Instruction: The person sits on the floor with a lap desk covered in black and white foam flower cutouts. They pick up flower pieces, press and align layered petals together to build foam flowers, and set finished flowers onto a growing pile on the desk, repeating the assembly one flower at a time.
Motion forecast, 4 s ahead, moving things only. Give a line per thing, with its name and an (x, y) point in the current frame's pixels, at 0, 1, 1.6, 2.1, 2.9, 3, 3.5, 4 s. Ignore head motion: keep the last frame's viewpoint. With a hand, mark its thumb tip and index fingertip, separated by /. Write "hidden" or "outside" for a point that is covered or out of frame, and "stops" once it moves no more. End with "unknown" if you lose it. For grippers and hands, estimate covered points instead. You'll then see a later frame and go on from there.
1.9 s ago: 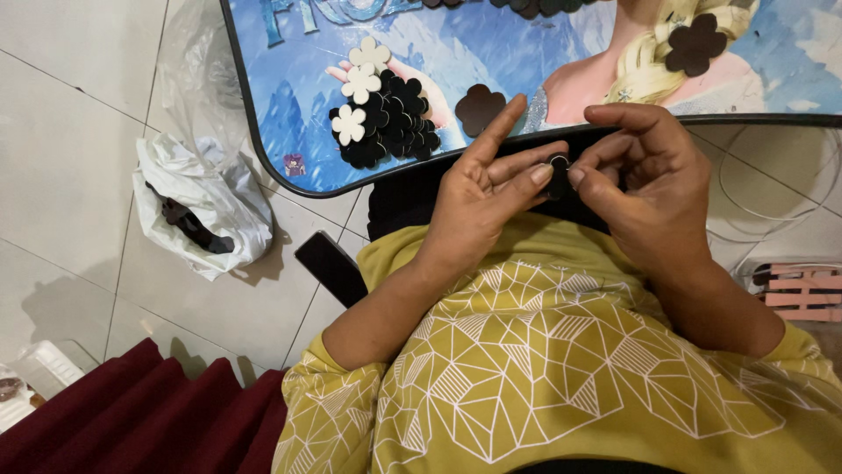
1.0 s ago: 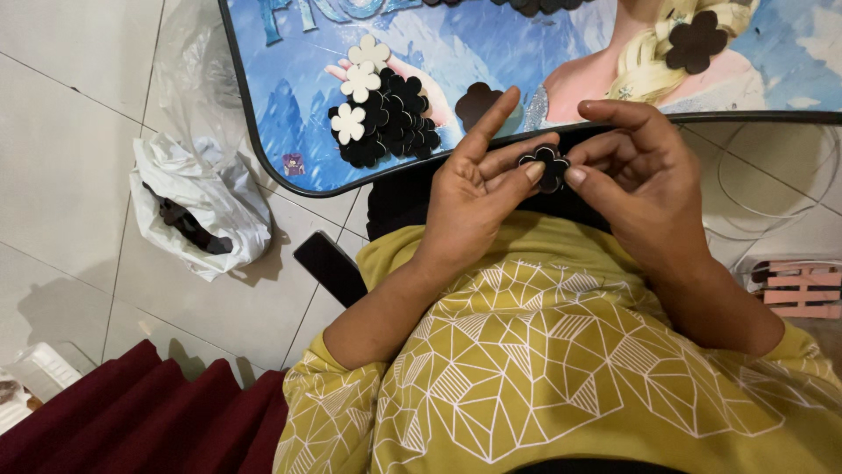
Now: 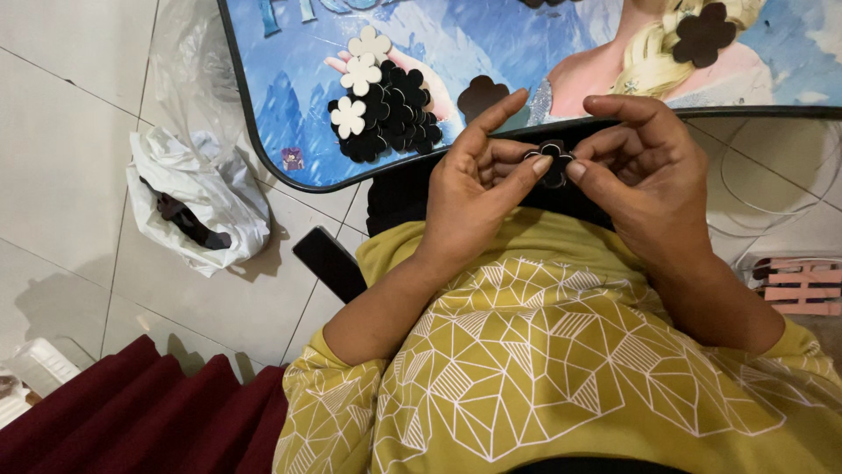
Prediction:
black foam flower with white edges: (549, 163) (548, 161) (551, 164) (557, 164) (554, 165) (554, 165) (557, 166) (569, 168)
left hand: (541, 166)/(517, 95) (537, 163)/(517, 96) (539, 164)/(523, 98) (542, 167)/(529, 100) (546, 176)/(524, 99) (545, 176)/(524, 99) (552, 171)/(538, 102) (552, 161)/(545, 93)
right hand: (576, 168)/(593, 107) (591, 154)/(599, 102) (571, 162)/(589, 104) (579, 160)/(595, 104) (577, 161)/(596, 110) (578, 161)/(597, 110) (574, 171)/(604, 100) (559, 192)/(610, 81)

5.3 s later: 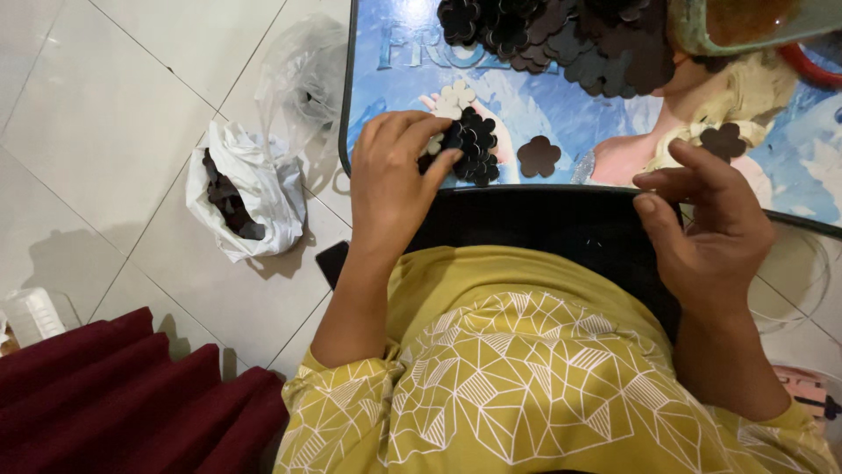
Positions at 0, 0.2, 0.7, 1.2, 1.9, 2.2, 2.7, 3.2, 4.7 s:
two-sided white and black foam flower: (433, 144) (438, 133) (450, 106) (455, 117) (534, 161) (569, 186) (571, 197) (568, 197) (651, 202)
left hand: (451, 151)/(442, 124) (441, 127)/(438, 113) (430, 102)/(433, 91) (440, 114)/(440, 92) (512, 170)/(515, 128) (545, 189)/(552, 138) (547, 197)/(549, 137) (543, 194)/(545, 137) (585, 3)/outside
right hand: (640, 195)/(676, 152) (650, 186)/(688, 142) (655, 89)/(738, 29) (649, 84)/(739, 24) (670, 125)/(761, 79) (631, 206)/(622, 174) (593, 217)/(570, 195) (603, 231)/(580, 211) (661, 218)/(705, 193)

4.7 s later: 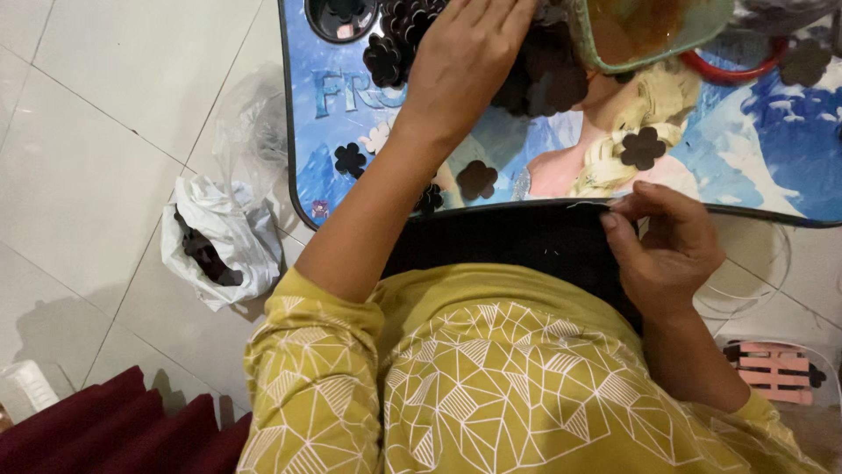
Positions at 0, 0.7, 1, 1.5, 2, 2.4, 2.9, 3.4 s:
two-sided white and black foam flower: (595, 205) (617, 204) (621, 203) (613, 207) (611, 210) (567, 223) (560, 171) (592, 216)
left hand: (500, 31)/outside (545, 137)/(551, 102) (553, 137)/(558, 115) (557, 133)/(566, 92) (583, 140)/(571, 124) (566, 120)/(559, 114) (560, 98)/(558, 85) (482, 202)/(481, 182)
right hand: (609, 218)/(643, 191) (635, 207)/(672, 185) (639, 206)/(674, 184) (630, 212)/(663, 188) (628, 216)/(661, 193) (594, 226)/(617, 183) (577, 168)/(598, 109) (614, 216)/(647, 166)

